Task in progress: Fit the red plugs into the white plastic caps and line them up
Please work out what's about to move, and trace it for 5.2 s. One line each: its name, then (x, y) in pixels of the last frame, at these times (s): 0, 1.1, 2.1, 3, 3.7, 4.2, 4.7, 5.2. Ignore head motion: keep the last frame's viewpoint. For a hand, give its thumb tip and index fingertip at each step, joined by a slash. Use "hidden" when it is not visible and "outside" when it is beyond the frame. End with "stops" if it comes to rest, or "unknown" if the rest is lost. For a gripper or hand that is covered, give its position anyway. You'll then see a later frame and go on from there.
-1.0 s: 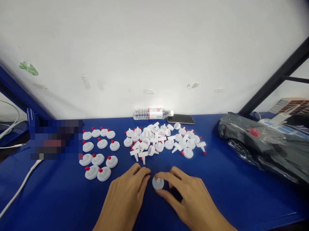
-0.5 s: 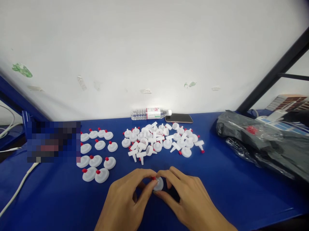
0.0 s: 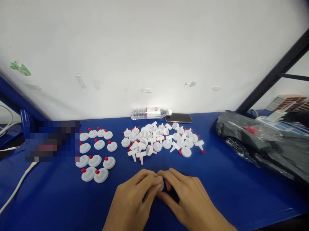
white plastic cap: (161, 185) (116, 179) (110, 183) stops
white plastic cap: (186, 152) (186, 152) (166, 174) (157, 179) (160, 180) (164, 182) (161, 184) (164, 184)
small red plug: (180, 153) (180, 153) (180, 153) (180, 153) (176, 161) (167, 177) (160, 181) (165, 182)
left hand: (156, 183)/(164, 184) (110, 174)/(115, 179) (113, 178)/(115, 164) (134, 183)/(137, 169) (157, 185)/(162, 175) (159, 187)/(165, 179) (158, 187)/(163, 179) (161, 192)/(171, 189)
right hand: (158, 190)/(158, 185) (162, 182)/(156, 178) (176, 168)/(170, 167) (180, 165)/(176, 152) (178, 163)/(176, 163) (168, 178)/(162, 172) (165, 183)/(157, 183) (166, 184)/(159, 184)

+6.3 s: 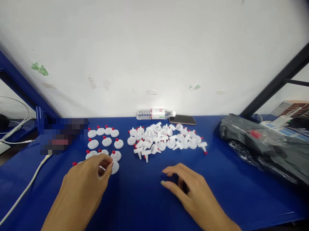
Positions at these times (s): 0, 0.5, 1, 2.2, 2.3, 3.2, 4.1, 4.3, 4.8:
white plastic cap: (203, 145) (203, 145) (200, 148) (187, 170) (178, 178) (172, 187) (172, 181) (171, 181) (169, 180)
small red plug: (206, 153) (206, 153) (203, 154) hidden hidden hidden hidden (172, 173) (170, 177)
left hand: (110, 160)/(112, 166) (110, 159)/(113, 164) (111, 160)/(112, 155) unknown
right hand: (164, 181)/(161, 176) (211, 149)/(210, 141) (201, 155)/(200, 155) (190, 164)/(184, 163) (181, 170)/(174, 169) (179, 169)/(171, 169) (178, 173)/(173, 175) (176, 178)/(172, 180) (172, 179)/(166, 179)

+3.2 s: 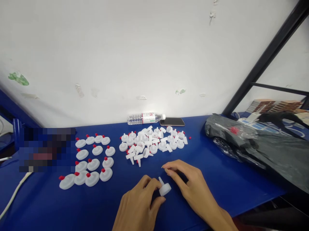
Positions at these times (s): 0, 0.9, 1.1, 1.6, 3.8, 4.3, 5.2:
white plastic cap: (165, 189) (163, 182) (163, 182) (161, 182) (114, 171) stops
white plastic cap: (139, 158) (139, 158) (139, 158) (139, 158) (142, 162) (145, 167) (149, 175)
small red plug: hidden hidden (162, 174) (161, 179) (110, 168) stops
left hand: (155, 196)/(162, 193) (145, 187)/(158, 181) (158, 188)/(163, 181) (159, 185)/(162, 181) unknown
right hand: (170, 170)/(163, 171) (169, 174)/(164, 176) (167, 179)/(163, 181) (164, 181)/(158, 181) (147, 169)/(140, 168) (151, 175)/(143, 177) (149, 183)/(141, 171)

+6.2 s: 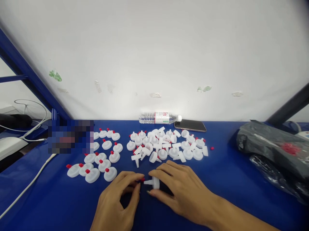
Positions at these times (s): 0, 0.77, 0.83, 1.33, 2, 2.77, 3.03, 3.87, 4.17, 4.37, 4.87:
white plastic cap: (154, 183) (155, 182) (155, 182) (152, 190) (115, 177) stops
white plastic cap: (154, 157) (154, 157) (154, 157) (154, 157) (154, 165) (146, 184) (148, 184) (154, 182) stops
white plastic cap: hidden hidden hidden hidden hidden (146, 151) (146, 151) (146, 151) (149, 165) (149, 167) (153, 164)
small red plug: (142, 180) (146, 183) (145, 183) hidden hidden (112, 173) stops
left hand: (139, 184)/(144, 174) (141, 185)/(147, 182) (141, 185)/(147, 182) (147, 190)/(154, 189) (113, 172)/(115, 175) (144, 194)/(150, 179) (147, 195)/(155, 184) (147, 187)/(152, 179) stops
right hand: (150, 193)/(148, 176) (151, 192)/(147, 175) (150, 192)/(147, 175) (147, 207)/(144, 187) (163, 174)/(149, 174) (158, 205)/(143, 210) (159, 202)/(149, 213) (164, 175)/(149, 167) (162, 173)/(150, 174) (160, 172)/(154, 162) (161, 173)/(160, 173)

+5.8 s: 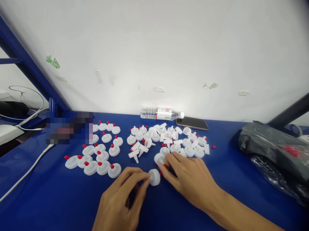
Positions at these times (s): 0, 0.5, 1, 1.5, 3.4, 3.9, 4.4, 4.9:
white plastic cap: (154, 177) (153, 177) (152, 175) (150, 178) (112, 177) stops
white plastic cap: (159, 158) (161, 156) (156, 156) (149, 158) stops
white plastic cap: hidden hidden hidden hidden (182, 153) (162, 175) (155, 180) (149, 185)
small red plug: (166, 166) (162, 165) (158, 165) (153, 165) (105, 173) stops
left hand: (147, 183)/(152, 177) (147, 182)/(151, 179) (146, 183)/(148, 177) (146, 182)/(150, 175) (106, 171)/(108, 168) unknown
right hand: (162, 163)/(168, 168) (168, 164)/(168, 170) (170, 161)/(161, 158) (163, 169)/(151, 165) (176, 147)/(184, 152) (163, 164)/(164, 166) (163, 170)/(162, 172) (157, 177)/(155, 176)

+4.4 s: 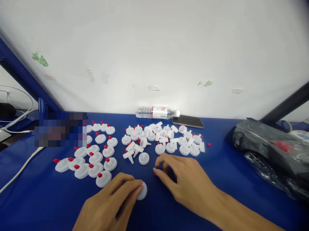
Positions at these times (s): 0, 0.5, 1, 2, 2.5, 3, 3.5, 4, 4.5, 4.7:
white plastic cap: (144, 158) (144, 158) (144, 158) (144, 158) (144, 158) (144, 158) (143, 171) (152, 182) (154, 184) (154, 185)
white plastic cap: (149, 181) (143, 186) (144, 192) (142, 190) (103, 178) stops
small red plug: (155, 174) (152, 174) (146, 190) hidden hidden hidden (99, 173) stops
right hand: (157, 170)/(157, 172) (152, 178)/(150, 177) (146, 191)/(144, 195) (153, 180)/(153, 168) (169, 149)/(184, 164) (157, 172)/(163, 179) (151, 184)/(155, 191) (154, 180)/(152, 184) stops

